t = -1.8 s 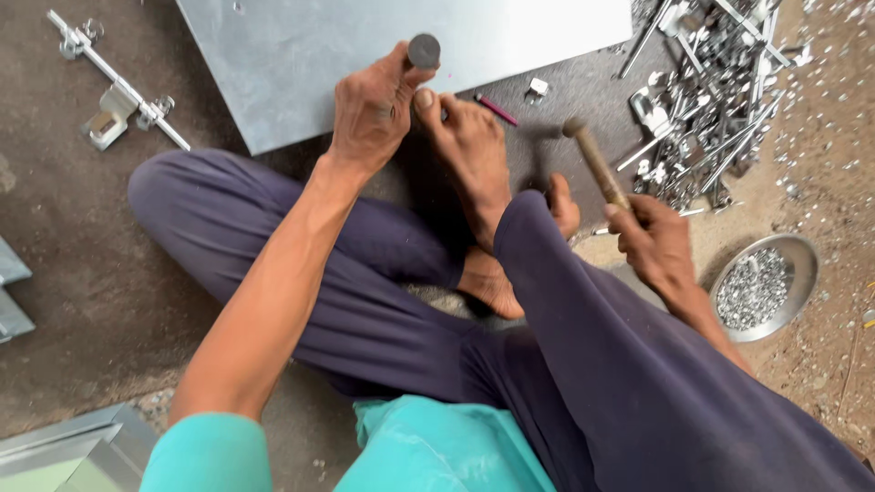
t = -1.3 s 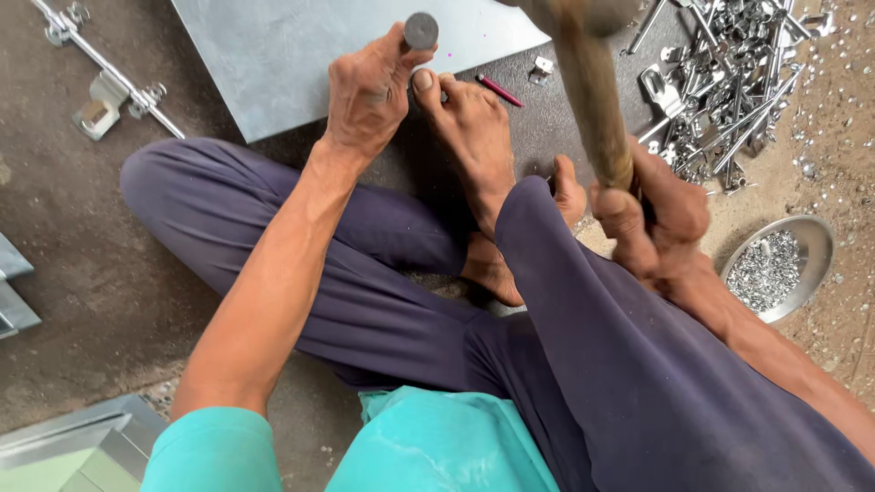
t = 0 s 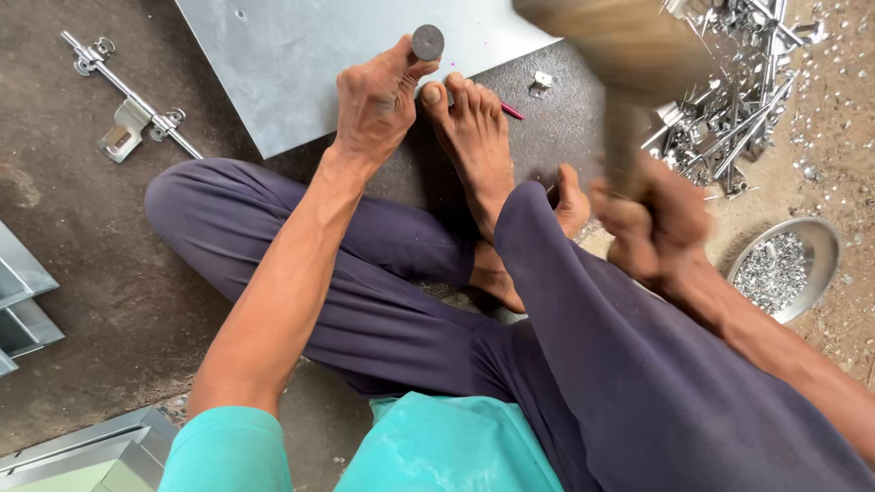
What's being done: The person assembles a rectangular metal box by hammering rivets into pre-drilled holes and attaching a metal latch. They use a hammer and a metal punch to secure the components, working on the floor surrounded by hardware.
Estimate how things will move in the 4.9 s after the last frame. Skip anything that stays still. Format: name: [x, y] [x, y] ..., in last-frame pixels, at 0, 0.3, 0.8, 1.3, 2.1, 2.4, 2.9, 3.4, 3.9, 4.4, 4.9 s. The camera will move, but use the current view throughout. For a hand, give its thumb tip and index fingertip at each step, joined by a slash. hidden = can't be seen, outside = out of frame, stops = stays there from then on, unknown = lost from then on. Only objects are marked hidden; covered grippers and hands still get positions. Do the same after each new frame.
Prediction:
rectangular sheet-metal box lid: [328, 44] [328, 44] [328, 44] [328, 44] [328, 44] [328, 44] [328, 44] [328, 44] [359, 45] [354, 67] [354, 67]
wooden-handled hammer: [626, 109] [549, 112] [589, 111] [561, 110] [593, 71] [591, 69] [672, 72] [570, 97] outside [447, 81] [533, 27]
steel punch: [422, 55] [426, 51] [449, 46] [462, 48] [488, 11] outside [487, 18] [487, 6] [153, 89] [313, 26] [364, 17]
left hand: [437, 53]/[430, 33] [438, 52]/[435, 42] [460, 52]/[456, 25] [464, 54]/[460, 41] [501, 6]/outside outside [498, 26]/[491, 10] [489, 19]/[492, 2] [153, 87]/[170, 95] [313, 1]/[323, 25] [367, 14]/outside
right hand: [610, 184]/[600, 173] [578, 179]/[571, 155] [611, 193]/[610, 183] [598, 184]/[594, 158] [612, 150]/[605, 144] [618, 158]/[614, 131] [663, 165]/[642, 156] [605, 174]/[598, 168] [579, 38]/[621, 19] [481, 146]/[482, 116] [555, 116]/[533, 91]

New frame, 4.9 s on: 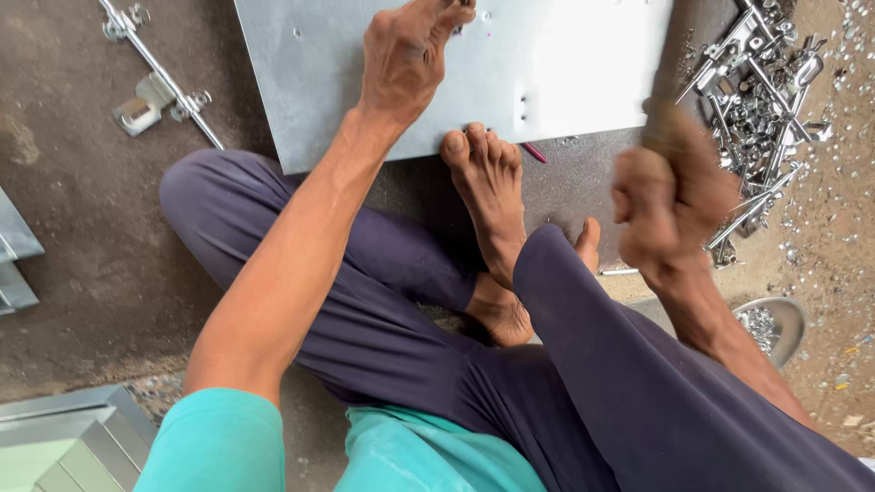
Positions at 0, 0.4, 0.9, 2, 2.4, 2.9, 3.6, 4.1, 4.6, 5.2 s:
wooden-handled hammer: [670, 68] [713, 66] [828, 73] [557, 190] [576, 224] stops
steel punch: [458, 14] [472, 8] [505, 8] hidden hidden [447, 253] stops
sliding latch bolt with hasp: [161, 79] [161, 79] [161, 79] [161, 79] [161, 79] [134, 116] [140, 125] stops
small metal latch guide bracket: [190, 105] [190, 105] [190, 105] [190, 105] [169, 121] [143, 141] [450, 150] [478, 146] [493, 166] [475, 112]
left hand: [464, 11]/outside [470, 8]/[470, 0] [508, 10]/outside [239, 75]/[137, 46] [187, 145]/[84, 86] [154, 157]/[120, 132] [436, 166]/[436, 150] [471, 174]/[470, 150] [475, 179]/[480, 159] [449, 102]/[462, 95]
right hand: [658, 156]/[639, 127] [640, 160]/[625, 132] [711, 170]/[698, 133] [597, 220]/[592, 205] [606, 163]/[601, 147] [637, 99]/[640, 108] [580, 158]/[579, 158] [493, 168]/[495, 150] [501, 146]/[503, 129] [490, 103]/[488, 69]

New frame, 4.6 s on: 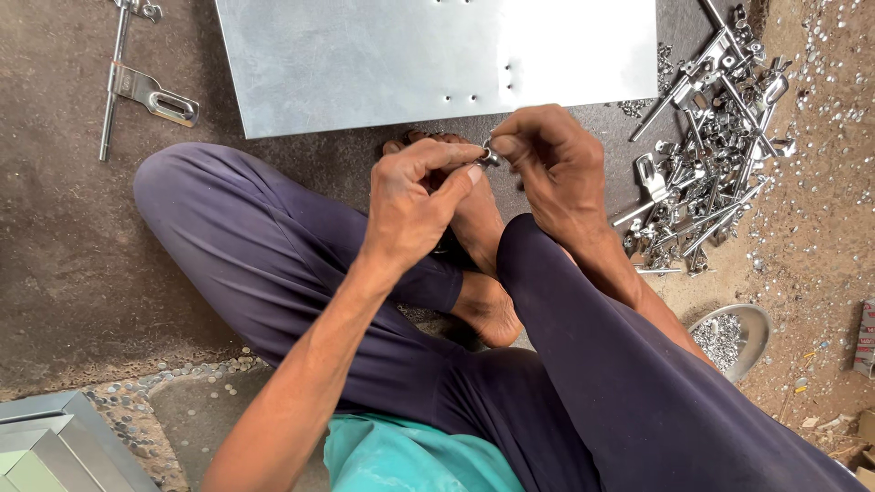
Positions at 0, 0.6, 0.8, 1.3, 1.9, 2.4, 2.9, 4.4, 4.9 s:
rectangular sheet-metal box lid: [440, 55] [440, 55] outside outside [813, 10] outside outside outside [454, 0]
wooden-handled hammer: [570, 215] [570, 215] [570, 215] [570, 215] [570, 215] [570, 215] [570, 215] [570, 215] [603, 191]
small metal latch guide bracket: [489, 154] [471, 103] [488, 83] hidden hidden hidden hidden hidden hidden
left hand: [472, 166]/[478, 146] [447, 90]/[460, 84] [445, 135]/[448, 140] [589, 208]/[606, 189] [591, 155]/[595, 158] [473, 128]/[487, 136] [509, 55]/[512, 62] [473, 81]/[476, 89] [468, 89]/[458, 78]
right hand: [499, 134]/[501, 118] [487, 94]/[487, 59] [487, 134]/[487, 83] [694, 80]/[740, 88] [858, 135]/[855, 129] [579, 102]/[559, 105] [556, 108]/[554, 93] [607, 56]/[601, 67] [608, 232]/[625, 215]

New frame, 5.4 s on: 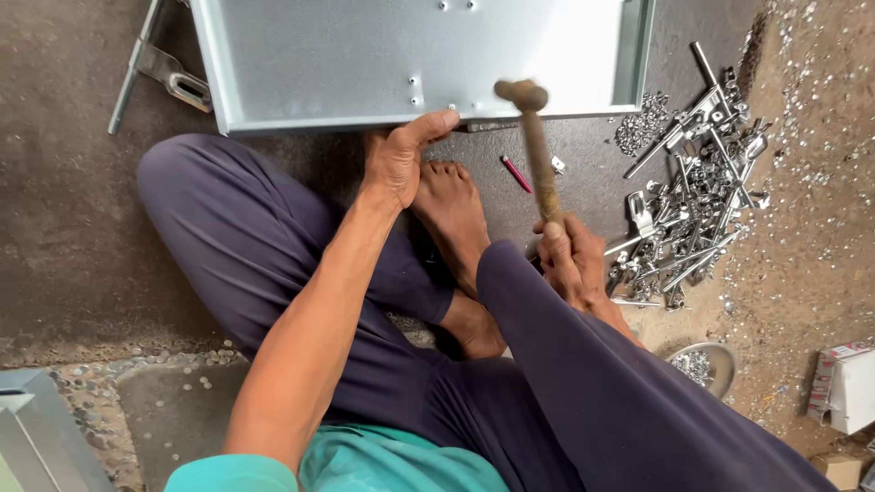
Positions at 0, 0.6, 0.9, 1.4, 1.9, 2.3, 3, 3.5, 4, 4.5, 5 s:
rectangular sheet-metal box lid: [421, 55] [421, 62] [420, 59] [441, 12] outside [503, 2] outside outside stops
wooden-handled hammer: [540, 164] [755, 147] [711, 232] [636, 44] [546, 145] [600, 148] [551, 148] [600, 222] [623, 214] stops
small metal latch catch bracket: [556, 165] [556, 165] [556, 165] [556, 165] [556, 165] [556, 165] [556, 165] [560, 152] [554, 147] [560, 132] [561, 131]
left hand: [449, 111]/[442, 100] [441, 114]/[430, 93] [443, 120]/[427, 94] [431, 68]/[437, 73] [459, 88]/[439, 66] [462, 92]/[446, 69] [463, 89]/[438, 55] [581, 153]/[587, 136] [586, 146]/[589, 112] [586, 129]/[579, 120] [576, 132]/[570, 127]
right hand: [554, 224]/[542, 229] [426, 195]/[435, 189] [431, 204]/[437, 191] [562, 82]/[607, 71] [568, 192]/[556, 201] [586, 197]/[576, 214] [590, 205]/[588, 227] [613, 258]/[625, 262] [647, 112]/[652, 114] [647, 98]/[652, 101] [652, 91]/[658, 88]

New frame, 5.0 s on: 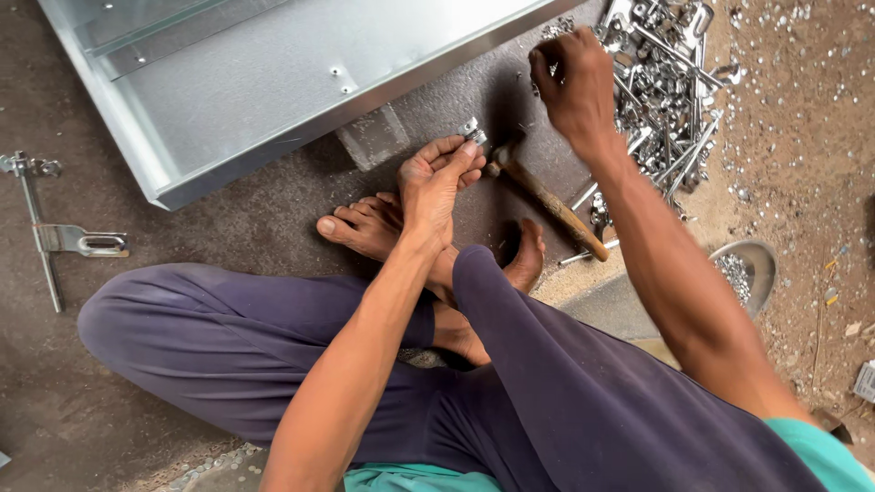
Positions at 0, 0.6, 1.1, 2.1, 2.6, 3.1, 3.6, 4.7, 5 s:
rectangular sheet-metal box lid: [271, 61] [271, 61] [271, 61] hidden hidden [201, 53] [317, 82] [303, 135] [329, 138]
wooden-handled hammer: [550, 202] [550, 202] [550, 202] [550, 202] [550, 202] [550, 202] [550, 202] [550, 202] [500, 213]
small metal latch catch bracket: [473, 133] [465, 141] [479, 163] outside outside outside hidden hidden hidden
left hand: [470, 148]/[466, 141] [456, 154]/[459, 147] [462, 171]/[466, 161] unknown
right hand: [536, 64]/[540, 59] [492, 141]/[494, 135] [484, 167]/[485, 152] [313, 7]/outside outside [274, 22]/outside [378, 123]/[377, 128] [460, 171]/[477, 133] [379, 241]/[371, 202]

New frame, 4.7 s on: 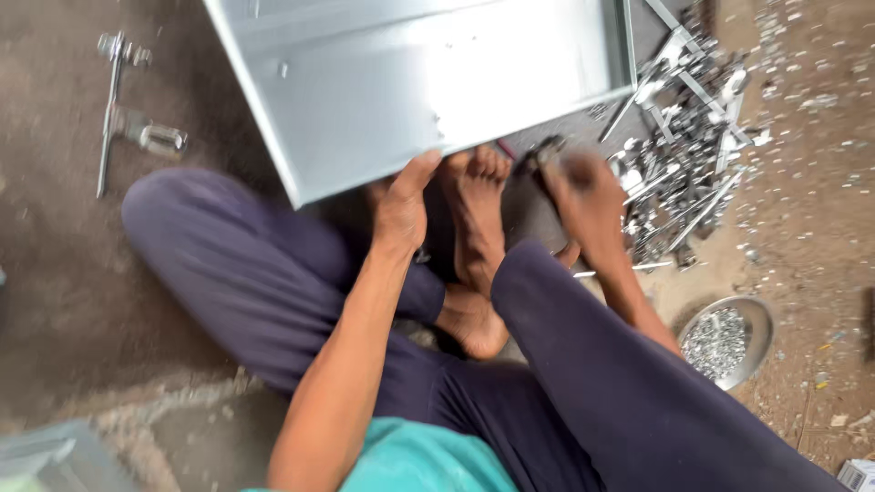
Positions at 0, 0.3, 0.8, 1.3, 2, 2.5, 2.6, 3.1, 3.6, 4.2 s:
rectangular sheet-metal box lid: [431, 68] [452, 81] [457, 84] [471, 106] [465, 95] [462, 57] [475, 35] outside [511, 7] [511, 24]
wooden-handled hammer: [550, 161] [568, 212] [595, 217] [509, 161] [734, 275] [567, 211] [555, 181] [551, 135] hidden hidden
rectangular iron anvil block: hidden hidden hidden hidden hidden hidden hidden [460, 119] [441, 134] [441, 134]
left hand: [431, 158]/[412, 135] [434, 166]/[417, 139] [436, 163]/[433, 147] [433, 159]/[426, 144] [432, 160]/[426, 144] [448, 133]/[448, 132] [452, 106]/[458, 105] [438, 18]/[465, 50] [445, 119]/[468, 128] [385, 36]/[343, 38]
right hand: [541, 164]/[567, 136] [436, 204]/[454, 160] [436, 192]/[449, 158] [436, 192]/[458, 159] [440, 180]/[449, 157] [587, 257]/[608, 263] [552, 205]/[569, 183] [446, 150]/[457, 114] [487, 120]/[488, 98] [490, 116]/[488, 90]

